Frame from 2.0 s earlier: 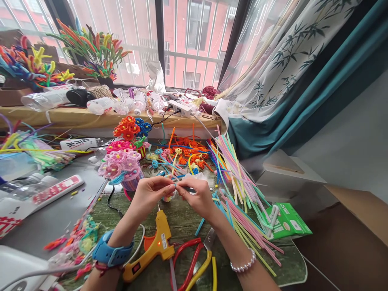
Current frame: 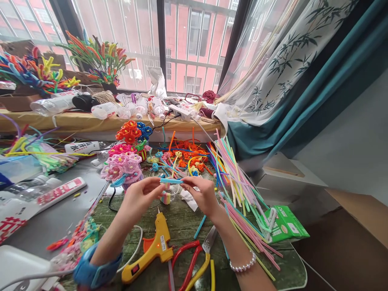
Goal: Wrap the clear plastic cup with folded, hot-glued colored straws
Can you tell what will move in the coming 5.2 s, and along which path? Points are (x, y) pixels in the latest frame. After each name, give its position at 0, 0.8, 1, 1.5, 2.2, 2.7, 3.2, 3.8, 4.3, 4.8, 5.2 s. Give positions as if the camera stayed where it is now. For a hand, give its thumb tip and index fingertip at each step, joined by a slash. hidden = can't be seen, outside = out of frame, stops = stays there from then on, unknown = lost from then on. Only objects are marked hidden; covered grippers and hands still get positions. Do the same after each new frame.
yellow hot glue gun: (158, 245) (158, 239) (155, 213) (161, 196) (161, 197) (161, 196) (155, 194) (149, 194) (156, 211) (154, 226) (152, 237)
clear plastic cup with colored straw stripes: (168, 195) (168, 195) (168, 195) (168, 195) (168, 195) (168, 195) (168, 195) (168, 195) (168, 195) (168, 195) (174, 188)
folded blue straw: (172, 181) (175, 180) (175, 179) (177, 178) (177, 177) (177, 177) (178, 177) (178, 176) (182, 173) (180, 174) (185, 170)
left hand: (166, 189)/(164, 187) (143, 253)/(151, 233) (152, 230)/(151, 217) (166, 205)/(166, 216) (165, 206)/(164, 216) (164, 206)/(164, 215) (159, 206)/(156, 217) (153, 204)/(149, 219) (152, 227)/(149, 211) unknown
right hand: (182, 185)/(178, 184) (184, 183)/(181, 184) (185, 182)/(182, 183) (186, 182)/(183, 182) (186, 181)/(184, 181) (186, 180)/(184, 181) (186, 180)/(185, 181) (187, 180)/(185, 181) (189, 177)/(188, 178) (188, 178)/(187, 178) (193, 175)/(191, 175)

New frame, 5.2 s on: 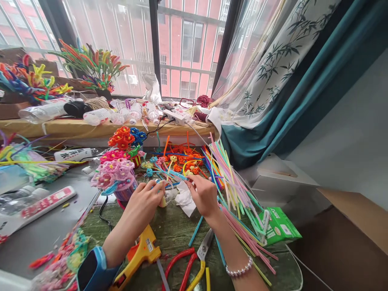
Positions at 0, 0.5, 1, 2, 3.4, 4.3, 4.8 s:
clear plastic cup with colored straw stripes: (166, 195) (146, 178) (147, 179) (152, 184) (144, 186) (150, 198) (151, 204)
folded blue straw: (179, 175) (177, 178) (174, 183) (168, 188) (166, 190) (170, 202) (171, 213)
left hand: (156, 196)/(165, 197) (156, 189)/(156, 188) (158, 189)/(158, 190) (160, 195)/(165, 192) (159, 200)/(167, 194) (160, 194)/(160, 204) (162, 196)/(158, 213)
right hand: (187, 180)/(186, 180) (184, 183)/(184, 184) (182, 186)/(181, 188) (175, 191)/(170, 191) (166, 195)/(169, 196) (171, 188)/(172, 186) (164, 196)/(166, 198)

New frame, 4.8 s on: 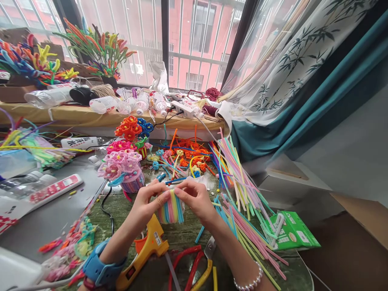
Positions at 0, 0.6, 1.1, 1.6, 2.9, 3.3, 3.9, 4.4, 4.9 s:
folded blue straw: (180, 209) (178, 210) (178, 209) (178, 210) (174, 202) (176, 202) (174, 203) stops
left hand: (172, 191)/(166, 208) (171, 192)/(165, 207) (170, 192)/(165, 206) (170, 191)/(166, 205) (169, 190)/(164, 202) stops
right hand: (174, 191)/(175, 194) (175, 194)/(177, 194) (176, 194)/(176, 193) (174, 197)/(176, 192) (170, 225)/(171, 190) (169, 226)/(172, 190) (169, 230)/(171, 190) (170, 228)/(170, 190) (172, 224)/(170, 191)

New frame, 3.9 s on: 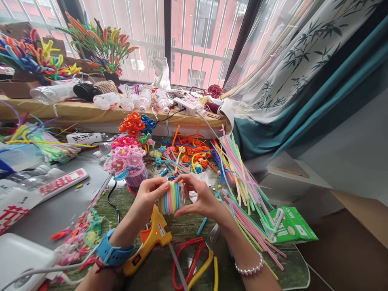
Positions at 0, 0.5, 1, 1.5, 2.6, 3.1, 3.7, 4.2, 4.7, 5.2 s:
right hand: (173, 221)/(175, 184) (173, 220)/(173, 184) (175, 215)/(174, 185) (178, 213)/(174, 185) (173, 209)/(175, 188) (176, 205)/(175, 187) (177, 216)/(173, 186) (173, 219)/(173, 185) (173, 215)/(172, 186) (175, 202)/(175, 190)

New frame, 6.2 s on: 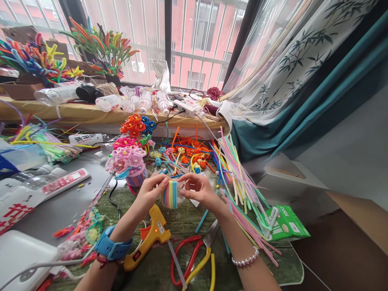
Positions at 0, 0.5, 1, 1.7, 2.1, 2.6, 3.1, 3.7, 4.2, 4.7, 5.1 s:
clear plastic cup with colored straw stripes: (172, 193) (174, 192) (175, 191) (171, 188) (174, 183) (173, 183) (170, 184) (169, 178) stops
pink straw: hidden hidden hidden hidden hidden hidden (236, 213) (169, 176) (164, 176) (170, 185) (180, 184)
left hand: (171, 180)/(171, 188) (171, 182)/(173, 182) (171, 183)/(173, 183) (165, 184)/(169, 187) (165, 180)/(169, 182) (162, 179)/(168, 182) (163, 179)/(168, 182) (162, 176)/(161, 176) (163, 177)/(164, 177) (165, 180)/(167, 191) (179, 187)/(174, 203)
right hand: (179, 194)/(178, 184) (180, 189)/(182, 184) (180, 189)/(182, 184) (215, 168)/(212, 162) (240, 209)/(236, 210) (243, 212)/(242, 216) (242, 218)/(239, 225) (169, 178)/(171, 178) (181, 177)/(181, 176) (186, 176)/(182, 178) (187, 177)/(182, 181)

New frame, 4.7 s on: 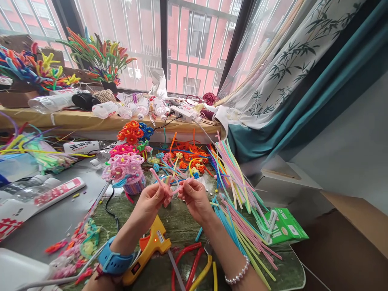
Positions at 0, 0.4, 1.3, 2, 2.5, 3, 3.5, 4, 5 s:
pink straw: (170, 192) (180, 191) (181, 189) (180, 189) (180, 190) (180, 187) stops
left hand: (165, 188)/(167, 199) (179, 194)/(175, 211) (179, 192)/(172, 211) (179, 194)/(169, 211) (181, 195)/(171, 211) (178, 191)/(176, 192) (176, 196)/(179, 190) (175, 195)/(180, 190) (174, 194)/(177, 188)

